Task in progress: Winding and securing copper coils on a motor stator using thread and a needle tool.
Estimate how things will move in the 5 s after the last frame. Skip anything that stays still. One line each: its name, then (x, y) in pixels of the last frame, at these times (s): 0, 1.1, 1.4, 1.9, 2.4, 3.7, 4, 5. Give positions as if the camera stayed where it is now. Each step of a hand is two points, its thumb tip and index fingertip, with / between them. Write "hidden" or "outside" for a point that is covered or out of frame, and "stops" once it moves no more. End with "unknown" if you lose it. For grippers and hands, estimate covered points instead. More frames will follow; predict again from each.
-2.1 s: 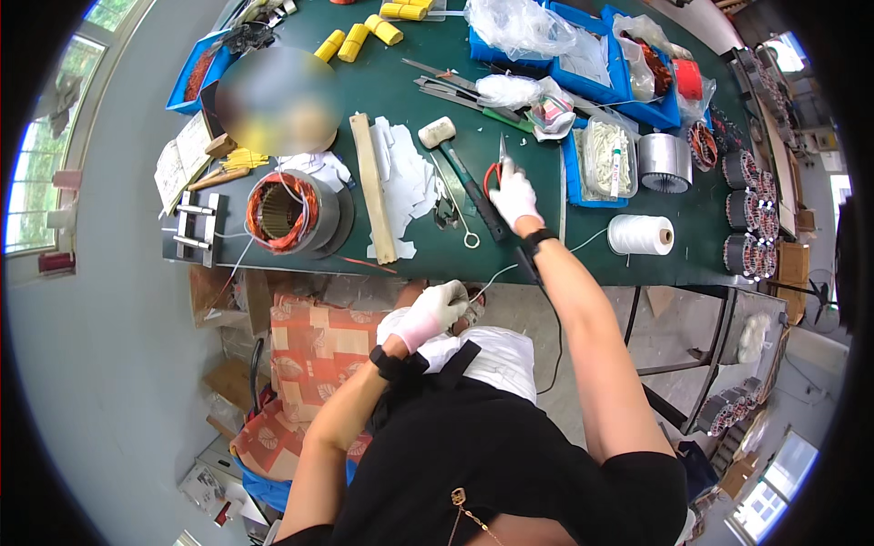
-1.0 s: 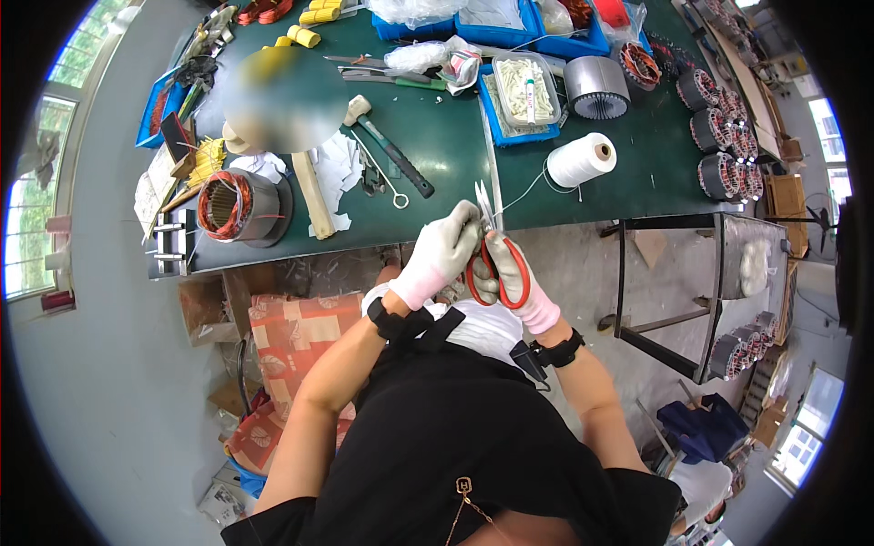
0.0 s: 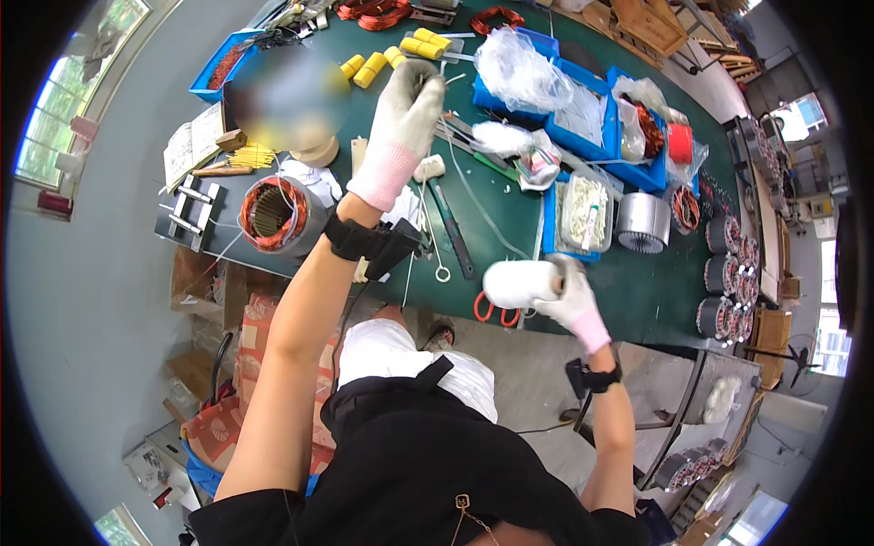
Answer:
white thread spool: (523, 283) (450, 89) (450, 89) (450, 89) (450, 89) (450, 89) (450, 89) hidden
length of white thread: (407, 284) (422, 245) (448, 323) (494, 402) (489, 422) (493, 375) (544, 414) (437, 338)
thin metal lacing needle: hidden hidden hidden (491, 388) (486, 405) hidden hidden hidden
left hand: (437, 81)/(440, 83) (428, 256)/(432, 254) (434, 304)/(437, 296) (479, 394)/(482, 388) (479, 411)/(478, 409) (292, 330)/(320, 313) (296, 295)/(297, 277) (461, 388)/(463, 365)
right hand: (536, 299)/(554, 254) (437, 252)/(424, 225) (460, 322)/(454, 316) (500, 388)/(497, 375) (494, 405)/(492, 395) (598, 330)/(598, 330) (647, 369)/(652, 365) (490, 386)/(489, 381)

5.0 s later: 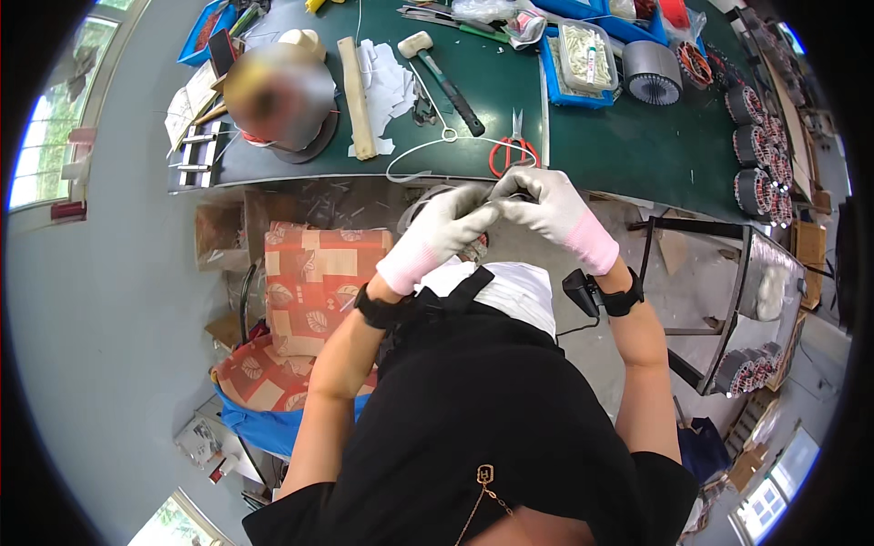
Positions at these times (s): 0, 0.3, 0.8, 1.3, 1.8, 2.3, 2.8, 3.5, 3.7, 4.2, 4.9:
length of white thread: (430, 145) (457, 195) (336, 197) (432, 212) (442, 186) (460, 224) (459, 204) (455, 208) (458, 210) (434, 185) (315, 179)
left hand: (473, 210)/(474, 193) (325, 214)/(324, 216) (398, 218)/(399, 220) (308, 206)/(303, 216) (476, 235)/(472, 221) (455, 214)/(458, 210) (457, 212)/(460, 210) (451, 217)/(452, 207) (442, 215)/(444, 200) (422, 195)/(424, 178) (328, 203)/(325, 199)
right hand: (508, 208)/(507, 207) (591, 198)/(593, 197) (466, 213)/(455, 189) (562, 214)/(562, 226) (508, 174)/(497, 187) (485, 225)/(478, 213) (473, 229)/(474, 221) (467, 203)/(462, 204) (469, 198)/(464, 203) (438, 176)/(442, 182) (341, 89)/(339, 85)

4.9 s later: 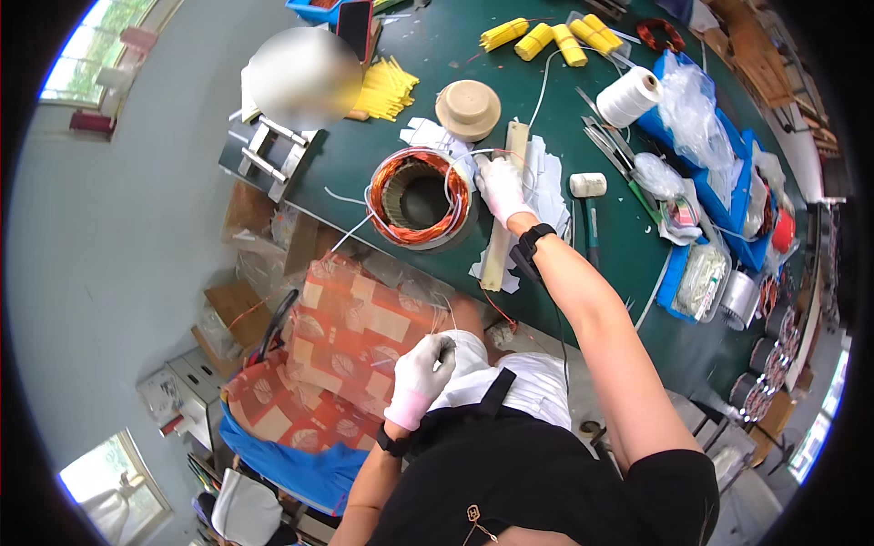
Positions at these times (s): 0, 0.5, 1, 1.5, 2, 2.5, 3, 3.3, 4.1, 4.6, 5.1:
length of white thread: (442, 313) (435, 306) (543, 367) (613, 430) (625, 445) (626, 444) (621, 443) (621, 441) (621, 442) (346, 375) (228, 250)
thin metal lacing needle: hidden hidden (540, 358) hidden hidden hidden hidden hidden hidden (159, 392) hidden
flat wooden stick: (504, 212) (553, 208) stops
blue lighter: hidden (496, 173) (592, 341) (639, 401) (618, 426) (618, 422) (614, 419) (612, 417) (626, 420) (642, 344) (646, 269)
pile of white paper pieces: (544, 188) (586, 210) (574, 225) stops
left hand: (451, 351)/(449, 345) (448, 345)/(447, 341) (548, 375)/(556, 355) (607, 436)/(610, 427) (616, 444)/(620, 443) (618, 445)/(620, 445) (614, 443)/(616, 443) (612, 442)/(614, 442) (615, 445)/(616, 443) (193, 385)/(192, 376) (140, 226)/(139, 226)
right hand: (484, 175)/(483, 167) (505, 185)/(507, 169) (581, 363)/(574, 352) (626, 427)/(621, 424) (645, 433)/(616, 447) (643, 430)/(616, 449) (638, 428)/(610, 447) (636, 427)/(610, 444) (654, 436)/(611, 441) (659, 344)/(652, 331) (640, 284)/(646, 274)

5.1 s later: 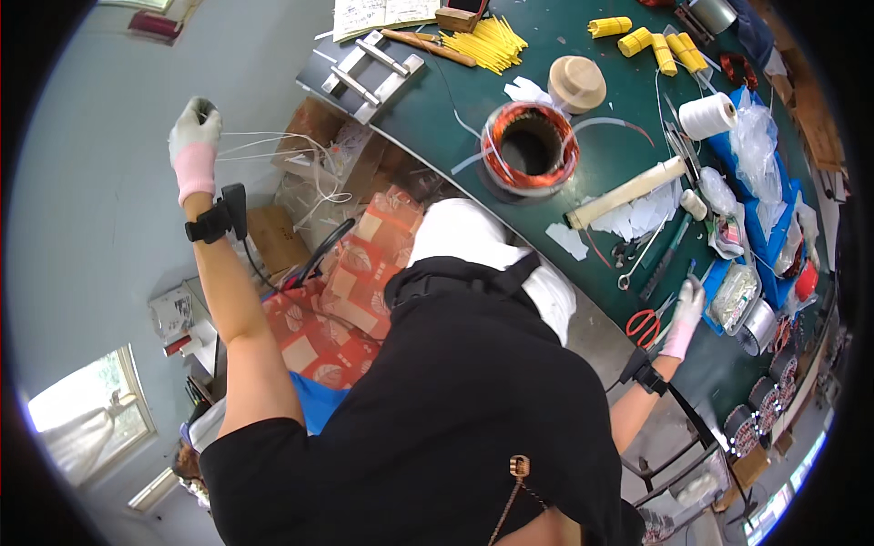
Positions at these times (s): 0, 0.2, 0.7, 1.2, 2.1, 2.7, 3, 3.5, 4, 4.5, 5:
length of white thread: (311, 157) (326, 155) (356, 152) (423, 235) (465, 205) (453, 219) (468, 225) (476, 232) (472, 236) (472, 231) (473, 226)
thin metal lacing needle: hidden hidden hidden hidden hidden hidden hidden hidden (527, 194) (525, 180) (536, 174)
motor stator with copper coils: (529, 147) (529, 147) (529, 147) (529, 147) (529, 146) (532, 142) (547, 136) (526, 158) stops
left hand: (214, 115)/(212, 115) (267, 119)/(266, 114) (310, 168)/(310, 160) (407, 230)/(443, 214) (488, 94)/(512, 87) (490, 87)/(517, 86) (490, 111)/(505, 96) (489, 159)/(497, 149) (497, 165)/(520, 155) (484, 162)/(501, 162) (487, 175)/(496, 175)
right hand: (686, 282)/(691, 275) (636, 259)/(637, 254) (511, 279)/(510, 266) (425, 244)/(432, 240) (485, 202)/(483, 201) (477, 210)/(475, 210) (497, 224)/(497, 223) (521, 222)/(514, 218) (519, 224)/(518, 223) (526, 217)/(523, 215) (530, 225)/(525, 220)

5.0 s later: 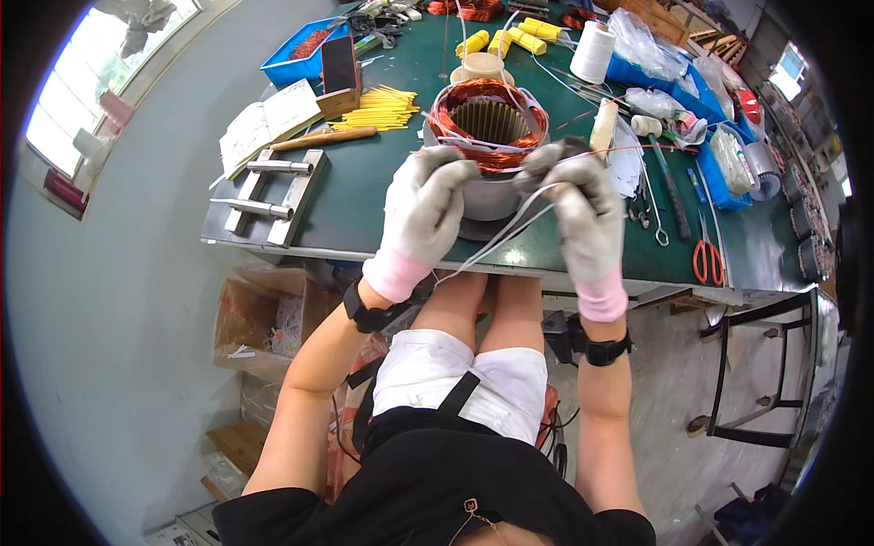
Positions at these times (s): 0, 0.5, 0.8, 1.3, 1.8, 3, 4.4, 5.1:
length of white thread: (485, 251) (523, 247) (520, 254) (513, 259) (483, 269) (615, 300) (500, 219) (544, 233)
thin metal lacing needle: (519, 109) (561, 107) (551, 132) (551, 149) (520, 196) hidden hidden hidden
left hand: (459, 181)/(471, 165) (493, 154)/(501, 142) (478, 159)/(485, 144) (471, 164)/(479, 143) (478, 166)/(485, 143) (492, 168)/(495, 141) (494, 171)/(479, 164) (478, 203)/(501, 185)
right hand: (555, 188)/(548, 182) (578, 140)/(569, 142) (560, 154)/(554, 156) (558, 157)/(552, 156) (542, 234)/(544, 245) (697, 457)/(707, 448) (517, 193)/(525, 188) (588, 312)/(591, 306)

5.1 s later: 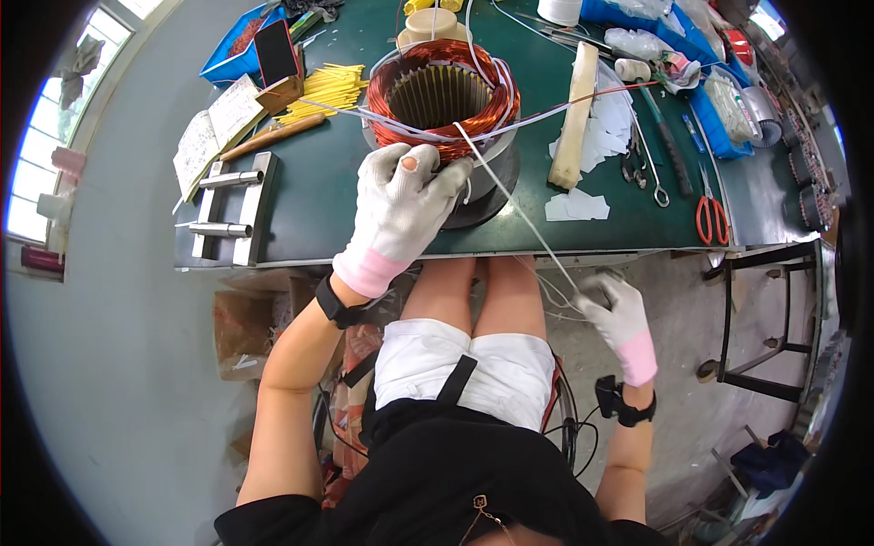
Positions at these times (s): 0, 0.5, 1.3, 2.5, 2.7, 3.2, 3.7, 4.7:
length of white thread: (526, 218) (491, 156) (482, 174) (487, 201) (467, 195) (467, 195) (467, 195) (458, 250)
left hand: (442, 192)/(466, 169) (458, 186)/(469, 168) (471, 186)/(472, 173) (435, 175)/(428, 149) (433, 157)/(446, 135) (444, 169)/(448, 152) (438, 171)/(444, 159) (439, 157)/(447, 134)
right hand: (584, 294)/(587, 287) (519, 187)/(505, 182) (507, 169)/(499, 146) (524, 269)/(517, 259) (524, 227)/(523, 206) (481, 149)/(482, 122) (499, 169)/(525, 153) (519, 143)/(508, 168)

